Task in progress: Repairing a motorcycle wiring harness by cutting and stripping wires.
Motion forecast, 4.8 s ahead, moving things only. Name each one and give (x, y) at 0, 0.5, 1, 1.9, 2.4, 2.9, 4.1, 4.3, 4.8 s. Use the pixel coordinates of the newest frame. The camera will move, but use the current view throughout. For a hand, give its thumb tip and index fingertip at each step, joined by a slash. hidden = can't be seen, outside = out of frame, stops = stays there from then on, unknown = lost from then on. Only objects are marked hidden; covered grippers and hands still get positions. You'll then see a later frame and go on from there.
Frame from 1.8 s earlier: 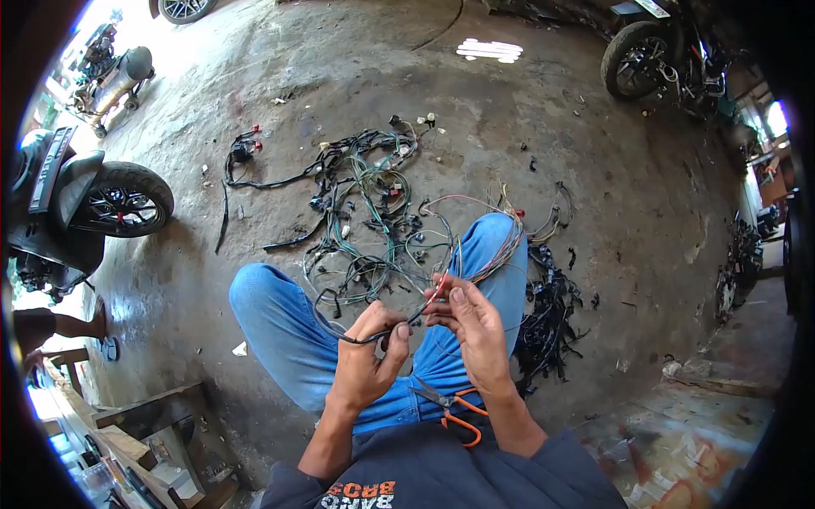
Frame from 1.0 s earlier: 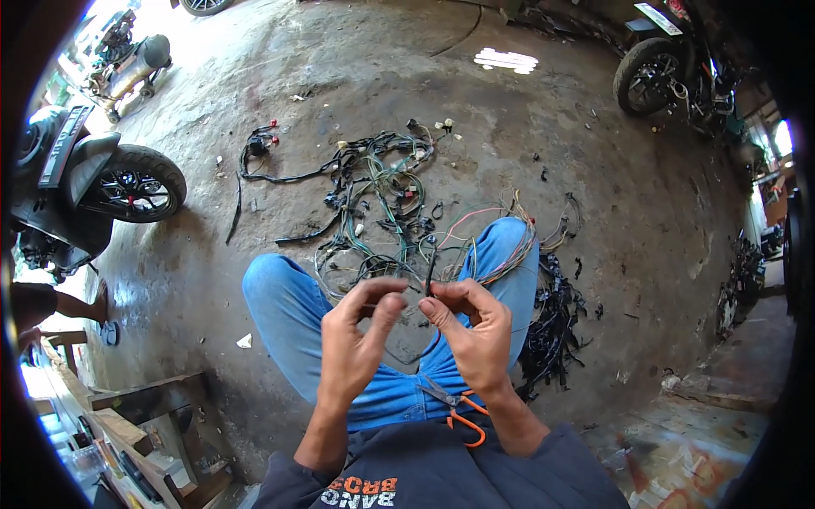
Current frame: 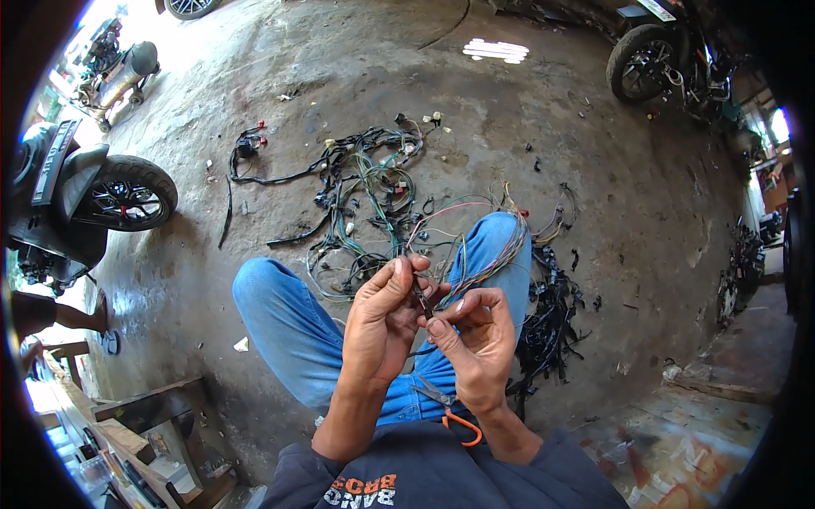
orange-handled scissors: (450, 403) (450, 403) (464, 399) (447, 380) (450, 374) (459, 371) (466, 375) (489, 361) (475, 356)
multicolored wiring harness with black tape: (422, 293) (409, 288) (418, 280) (421, 282) (423, 279) (433, 278) (413, 275) (411, 277) (432, 285)
left hand: (394, 266)/(419, 263) (387, 264)/(422, 256) (397, 269)/(435, 263) (410, 296)/(429, 268) (417, 295)/(433, 278) (432, 300)/(431, 302) (405, 285)/(415, 276) (397, 282)/(408, 278) (429, 308)/(425, 302)
right hand: (434, 323)/(459, 308) (467, 394)/(466, 366) (464, 418)/(478, 378) (464, 401)/(417, 382) (466, 394)/(419, 380) (480, 390)/(428, 384) (439, 399)/(451, 357) (452, 375)/(468, 338) (436, 375)/(457, 329)

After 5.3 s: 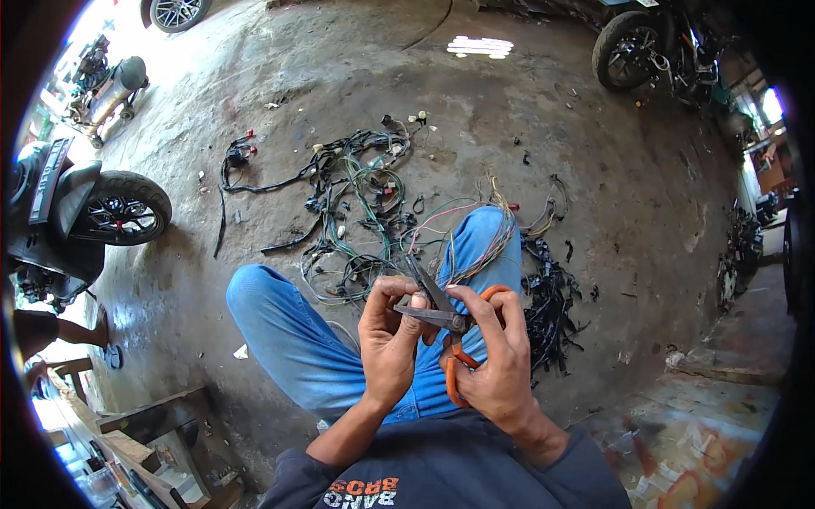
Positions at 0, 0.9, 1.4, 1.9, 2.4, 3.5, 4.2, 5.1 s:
orange-handled scissors: (458, 324) (460, 321) (468, 327) (474, 326) (460, 321) (462, 323) (474, 319) (458, 316)
left hand: (422, 302)/(414, 290) (428, 303)/(425, 291) (442, 310)/(442, 305) (419, 301)/(426, 297) (432, 308)/(425, 296) (436, 307)/(433, 303) (422, 309)/(423, 280) (424, 308)/(419, 282)
right hand: (449, 350)/(461, 290) (447, 350)/(460, 301) (453, 343)/(461, 310) (432, 375)/(467, 309) (420, 371)/(467, 306) (431, 355)/(477, 315) (431, 368)/(476, 300) (446, 349)/(468, 300)

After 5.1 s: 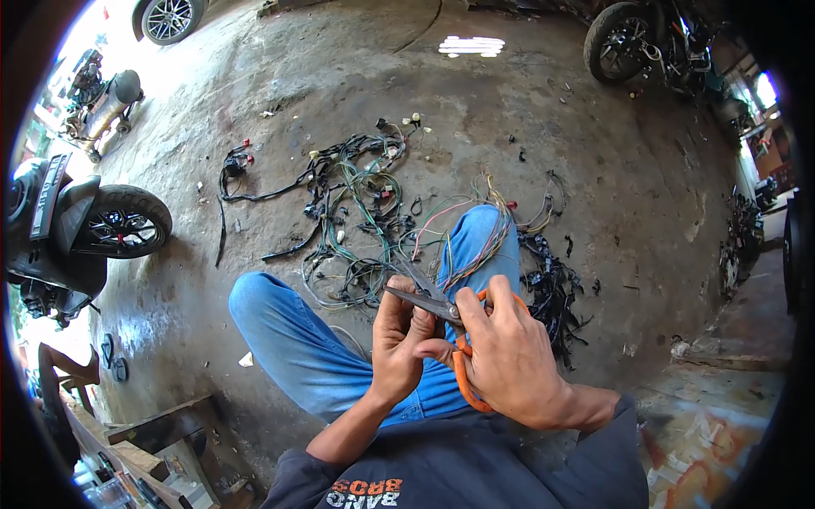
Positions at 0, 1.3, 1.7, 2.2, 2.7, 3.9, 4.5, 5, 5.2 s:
orange-handled scissors: (456, 316) (464, 319) (467, 316) (461, 314) (469, 314) (470, 357) (474, 356) (492, 345) (470, 350)
multicolored wiring harness with black tape: (418, 285) (421, 285) (416, 284) (422, 284) (417, 282) (408, 279) (410, 280) (425, 269) (412, 275)
left hand: (422, 308)/(416, 284) (437, 315)/(436, 317) (417, 306)/(412, 296) (428, 305)/(423, 290) (413, 297)/(413, 286) (403, 294)/(412, 292) (410, 306)/(424, 307) (417, 290)/(426, 291) (399, 279)/(419, 283)
right hand: (446, 348)/(465, 299) (444, 352)/(478, 318) (430, 365)/(469, 297) (423, 356)/(469, 301) (438, 348)/(466, 305) (489, 361)/(448, 386) (505, 340)/(456, 390) (526, 324)/(476, 381) (460, 375)/(452, 358)

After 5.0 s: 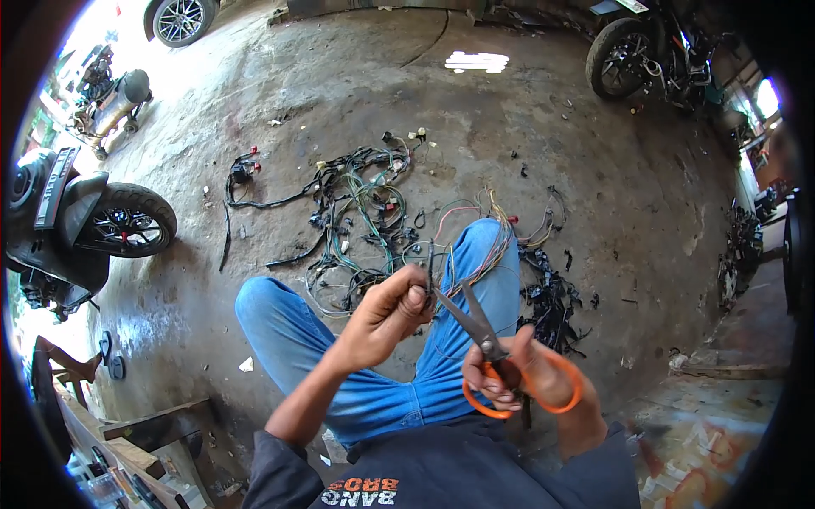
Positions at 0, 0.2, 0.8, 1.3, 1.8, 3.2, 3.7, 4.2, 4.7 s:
orange-handled scissors: (493, 350) (472, 355) (460, 317) (459, 318) (462, 321) (487, 277) (499, 270) (490, 289) (488, 295)
multicolored wiring harness with black tape: (429, 277) (417, 283) (425, 286) (425, 287) (427, 290) (409, 288) (420, 262) (428, 275) (427, 290)
left hand: (421, 297)/(429, 299) (404, 286)/(423, 291) (419, 301)/(428, 303) (430, 304)/(433, 314) (435, 307)/(439, 307) (387, 289)/(381, 325) (353, 283)/(349, 254) (405, 270)/(420, 273) (407, 275)/(426, 285)
right hand: (525, 329)/(477, 386) (462, 377)/(453, 363) (448, 347)/(462, 302) (453, 343)/(463, 301) (457, 339)/(470, 314) (451, 288)/(458, 223) (454, 278)/(459, 254) (448, 294)/(458, 273) (440, 301)/(459, 274)

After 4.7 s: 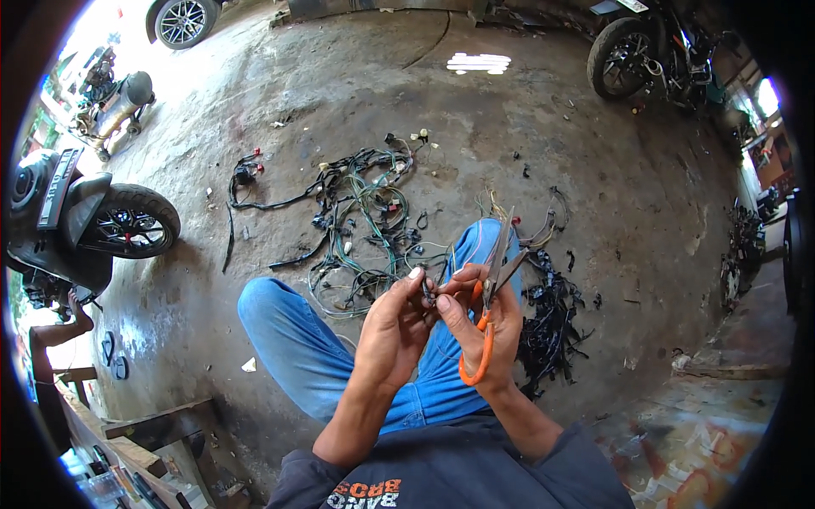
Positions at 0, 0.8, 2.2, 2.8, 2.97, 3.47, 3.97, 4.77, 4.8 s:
orange-handled scissors: (488, 295) (479, 309) (497, 303) (478, 298) (470, 302) (462, 304) (465, 309) stops
multicolored wiring harness with black tape: (428, 290) (433, 283) (419, 278) stops
left hand: (407, 276)/(426, 285) (417, 284)/(436, 276) (422, 287)/(433, 275) (423, 292)/(422, 280) (423, 293)/(418, 290) (433, 301)/(423, 298) (435, 303)/(430, 300) (435, 303)/(436, 298) (437, 303)/(437, 298)
right hand: (441, 302)/(459, 275) (475, 323)/(481, 287) (463, 329)/(489, 292) (475, 317)/(480, 280) (469, 322)/(472, 284) (461, 328)/(461, 285) (464, 330)/(464, 293) stops

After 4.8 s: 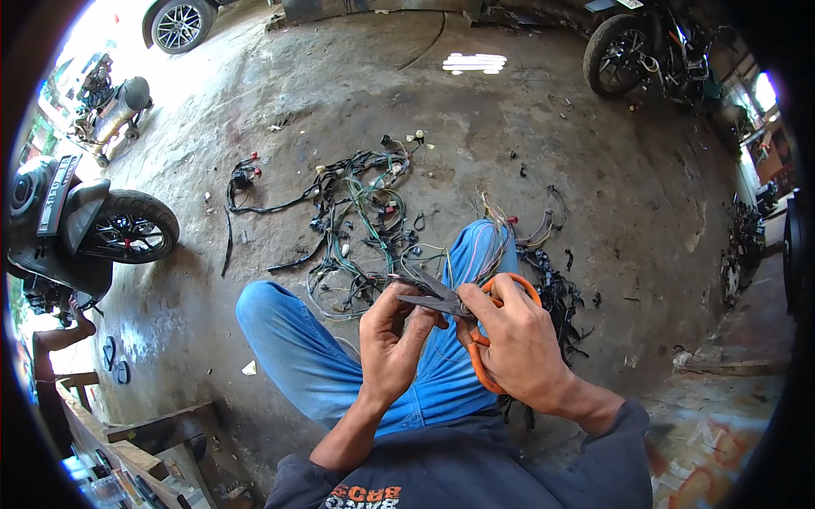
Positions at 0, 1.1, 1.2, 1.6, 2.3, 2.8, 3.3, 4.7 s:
orange-handled scissors: (463, 308) (451, 301) (450, 301) (449, 303) (463, 295) (514, 276) (508, 295) (445, 347)
multicolored wiring harness with black tape: (410, 282) (402, 278) (398, 279) (395, 281) (398, 280) (393, 268) (392, 260) (386, 268)
left hand: (431, 304)/(431, 300) (419, 293)/(426, 287) (418, 296)/(426, 289) (416, 297)/(423, 295) (408, 298)/(421, 289) (387, 282)/(408, 260) (389, 269)/(399, 259) (374, 270)/(407, 271)
right hand: (465, 330)/(465, 295) (463, 315)/(455, 287) (462, 318)/(455, 289) (460, 321)/(450, 293) (452, 303)/(455, 274) (489, 275)/(496, 270) (483, 297)/(487, 288) (464, 360)/(429, 361)

